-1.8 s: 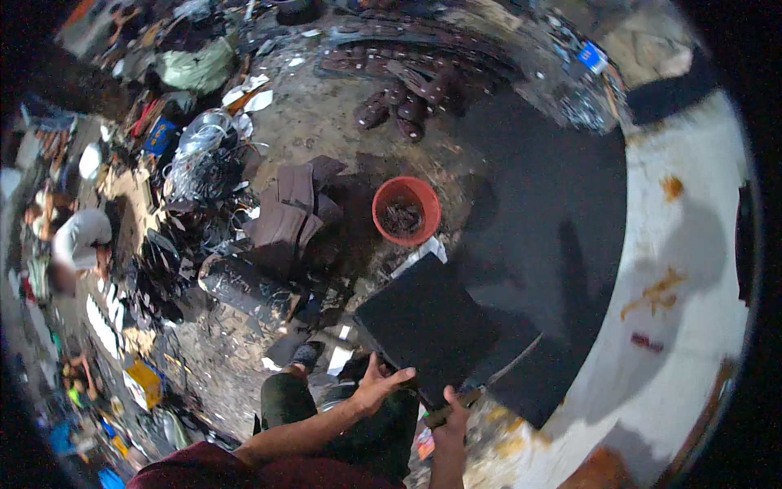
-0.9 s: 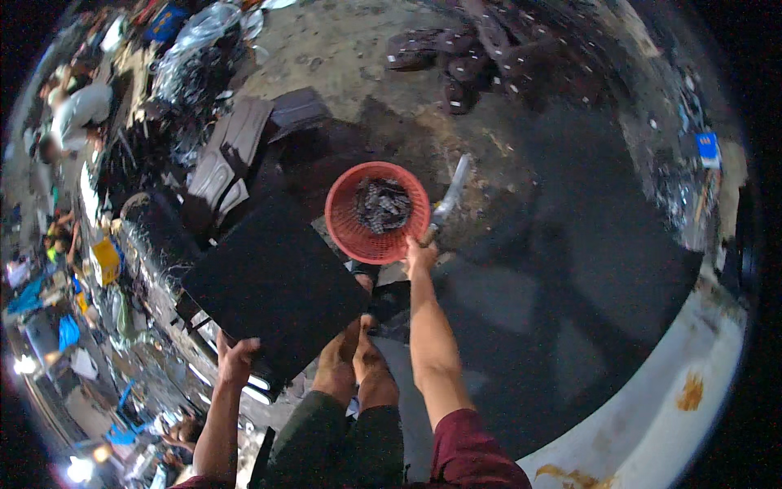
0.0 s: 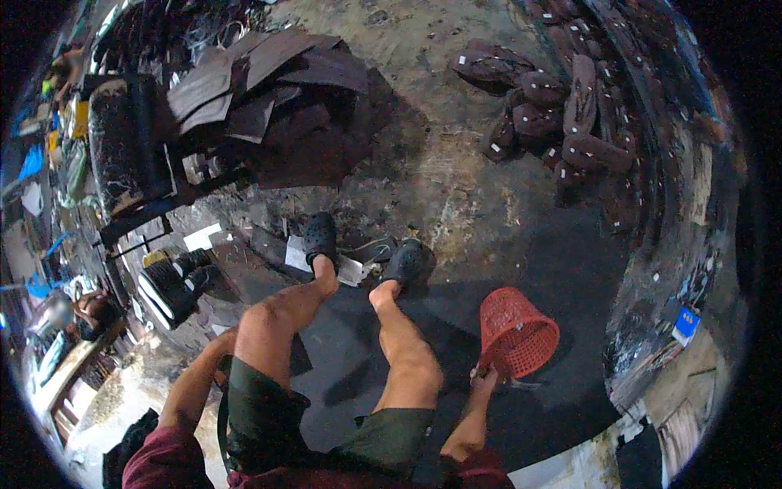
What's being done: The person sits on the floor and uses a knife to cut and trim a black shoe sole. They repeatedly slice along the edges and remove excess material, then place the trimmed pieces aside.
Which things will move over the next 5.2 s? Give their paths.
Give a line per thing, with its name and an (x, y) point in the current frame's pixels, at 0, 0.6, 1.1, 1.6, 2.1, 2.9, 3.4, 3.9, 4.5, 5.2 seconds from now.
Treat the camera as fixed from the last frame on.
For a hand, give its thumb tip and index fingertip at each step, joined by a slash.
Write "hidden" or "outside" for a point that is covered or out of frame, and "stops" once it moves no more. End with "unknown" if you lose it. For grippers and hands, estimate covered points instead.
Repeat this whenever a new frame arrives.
long curved knife: (519, 384) (466, 157) (358, 31) (411, 33) (330, 138) (341, 278) (344, 292) (326, 273) (300, 235) (272, 189)
red plastic basket: (518, 333) (502, 360) stops
black and brown shoe sole: hidden hidden hidden (361, 82) (259, 176) (253, 267) (258, 271) (261, 267) (256, 264) (268, 268)
black and brown shoe sole: hidden hidden hidden (385, 65) (303, 166) (272, 249) (278, 250) (282, 249) (280, 248) (294, 251)
left hand: (258, 345)/(257, 323) (279, 312)/(274, 298) (278, 284)/(274, 274) (267, 263)/(264, 255) (231, 270)/(178, 239) (254, 280)/(229, 245) (258, 280)/(239, 248) (266, 281)/(239, 248) (266, 280)/(237, 245) (278, 288)/(250, 247)
right hand: (477, 367)/(486, 361) (442, 193)/(448, 176) (345, 80)/(356, 68) (394, 76)/(410, 91) (307, 179)/(332, 176) (363, 340)/(363, 324) (369, 344)/(367, 330) (348, 317)/(344, 302) (348, 298)/(347, 290) (317, 266)/(322, 247)

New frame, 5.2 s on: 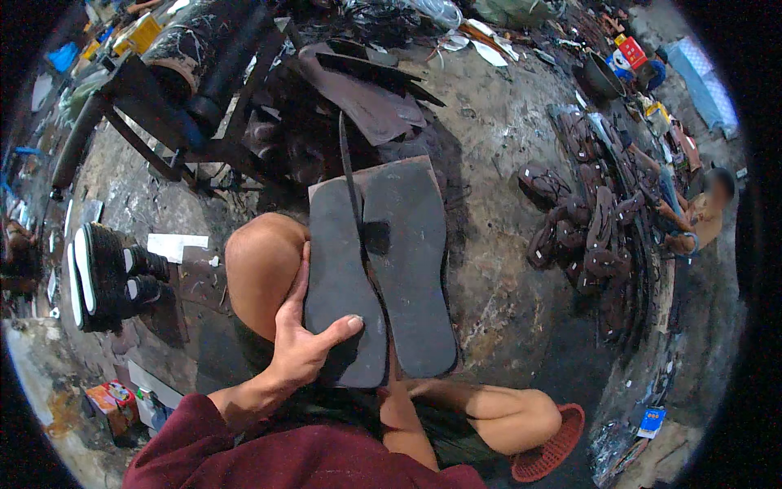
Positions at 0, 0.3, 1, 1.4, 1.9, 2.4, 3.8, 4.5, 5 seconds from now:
long curved knife: (354, 202) (381, 197) (446, 249) (360, 358) (345, 316) (278, 298) (323, 272) (344, 223) (424, 223)
black and brown shoe sole: (342, 287) (351, 297) (322, 353) (289, 356) (291, 353) (294, 371) (315, 281) (323, 295) (327, 329)
black and brown shoe sole: (411, 269) (439, 280) hidden hidden hidden hidden hidden hidden hidden
left hand: (362, 320)/(313, 250) (366, 339)/(324, 261) (319, 302)/(335, 295) (290, 296)/(307, 289) (301, 310)/(315, 301) (327, 336)/(339, 320) (348, 344)/(342, 312) (348, 358)/(338, 317) (320, 307)/(317, 277)
right hand: (375, 323)/(383, 301) (384, 251)/(395, 238) (381, 371)/(410, 329) (398, 401)/(395, 382) (401, 365)/(393, 343) (386, 315)/(355, 280) (382, 361)/(376, 330) (382, 324)/(383, 293) (360, 353)/(396, 302)

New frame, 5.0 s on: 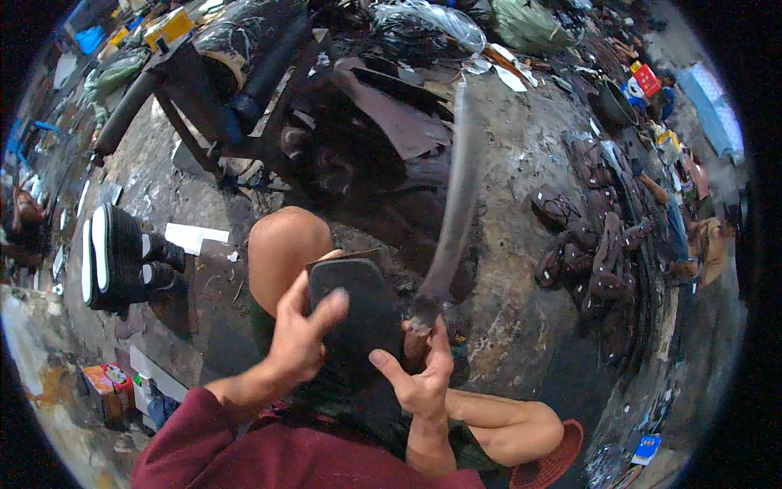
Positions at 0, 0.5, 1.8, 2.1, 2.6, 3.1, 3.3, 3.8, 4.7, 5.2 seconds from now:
long curved knife: (452, 232) (371, 383) (482, 242) (449, 337) (408, 335) (492, 265) (508, 321) (529, 264) (490, 283) (382, 357)
black and brown shoe sole: (354, 324) (310, 352) (353, 286) (400, 274) (379, 306) (331, 297) (385, 320) (505, 232) (513, 224) (513, 224)
black and brown shoe sole: hidden hidden hidden hidden hidden hidden hidden hidden (395, 263) (314, 357)
left hand: (352, 301)/(348, 273) (311, 285)/(329, 286) (379, 352)/(390, 306) (405, 291)/(404, 274) (381, 338)/(379, 307) (369, 330)/(371, 297) (377, 299)/(390, 278) (396, 301)/(411, 264) (400, 270)/(369, 228) (307, 290)/(327, 284)
right hand: (383, 350)/(420, 305) (411, 419)/(408, 404) (465, 337)/(473, 302) (440, 403)/(455, 381) (459, 399)/(455, 376) (474, 330)/(476, 309) (456, 382)/(449, 360) (499, 259)/(501, 264) (418, 323)/(436, 309) (423, 413)/(423, 392)

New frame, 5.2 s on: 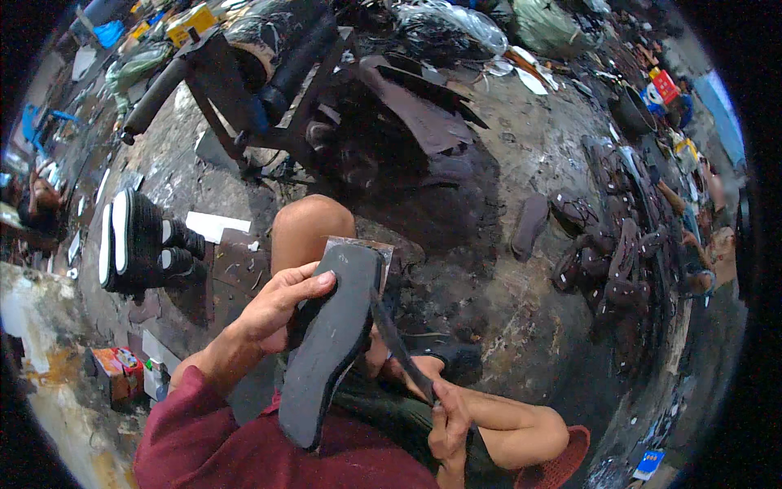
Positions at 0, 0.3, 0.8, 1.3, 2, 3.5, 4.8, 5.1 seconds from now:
long curved knife: (397, 348) (389, 339) (364, 270) (362, 286) (474, 310) (351, 248) (464, 223) (486, 267)
black and brown shoe sole: (331, 342) (342, 339) (338, 335) (343, 346) (405, 236) (383, 341) (384, 355) (412, 232)
left hand: (328, 275)/(347, 271) (331, 280)/(348, 275) (344, 300)/(355, 287) (353, 325)/(365, 310) (418, 278)/(415, 246) (363, 285)/(371, 265) (388, 294)/(414, 290) (454, 252)/(430, 217)
right hand: (435, 406)/(436, 384) (415, 384)/(414, 366) (438, 333)/(435, 305) (456, 333)/(441, 291) (468, 347)/(485, 311) (405, 324)/(418, 284) (502, 320)/(493, 296) (469, 331)/(493, 302)

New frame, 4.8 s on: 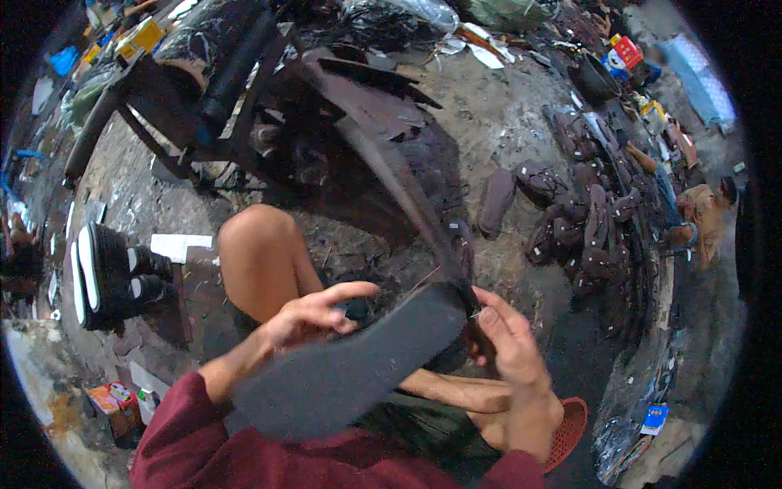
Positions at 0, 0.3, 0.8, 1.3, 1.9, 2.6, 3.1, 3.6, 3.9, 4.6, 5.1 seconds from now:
long curved knife: (422, 214) (452, 258) (372, 320) (338, 325) (340, 234) (431, 180) (489, 230) (537, 210) (500, 188) (496, 166) (498, 240)
black and brown shoe sole: (352, 364) (372, 238) (349, 276) (311, 286) (324, 295) (328, 315) (448, 230) (522, 205) (510, 190) (505, 166) (497, 176)
brown flip-flop sandal: (459, 248) (459, 248) (459, 248) (459, 248) (459, 248) (459, 248) (459, 248) (459, 248) (459, 248) (459, 248) (501, 281)
left hand: (347, 301)/(377, 290) (410, 251)/(382, 213) (361, 302)/(372, 302) (345, 337)/(341, 320) (358, 346)/(354, 325) (318, 385)/(349, 353) (400, 290)/(393, 242) (353, 258)/(370, 217) (359, 255)/(375, 217) (356, 256)/(373, 218) (356, 256)/(369, 221)
right hand: (473, 316)/(462, 289) (440, 329)/(464, 294) (432, 398)/(432, 374) (411, 382)/(401, 358) (381, 322)/(380, 291) (376, 263)/(411, 217) (423, 284)/(435, 276) (512, 220)/(519, 223) (480, 214)/(501, 216) (486, 192)/(505, 198) (505, 251)/(504, 245)

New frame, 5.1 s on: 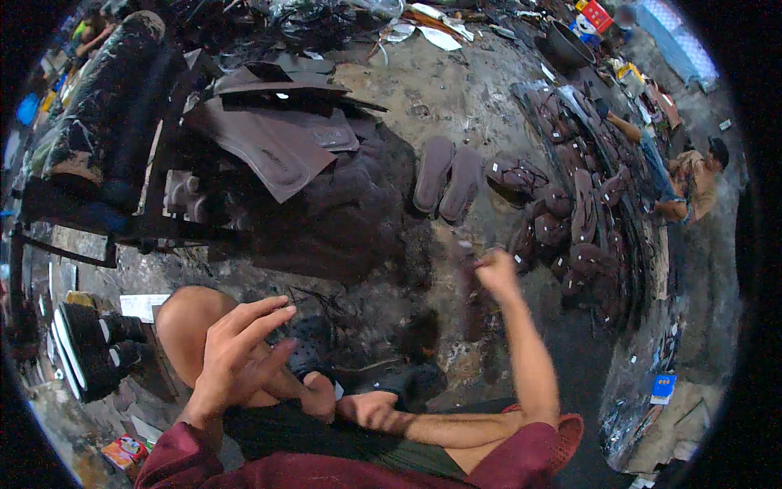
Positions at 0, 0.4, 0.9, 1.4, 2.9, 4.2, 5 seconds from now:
long curved knife: (467, 254) (579, 189) (260, 260) (432, 346) (270, 365) (365, 400) (307, 382)
black sole on brown sheet: hidden hidden hidden (241, 434) (257, 440) (263, 362) (266, 386)
left hand: (282, 343)/(284, 309) (292, 337)/(291, 309) (181, 322)/(161, 256) (207, 405)/(215, 381) (249, 425)/(250, 400) (266, 383)/(290, 364) (298, 445)/(287, 399)
right hand: (476, 267)/(475, 259) (533, 170)/(532, 176) (323, 309)/(314, 314) (401, 423)/(430, 394) (351, 419)/(336, 394) (387, 453)/(393, 432) (330, 410)/(323, 387)

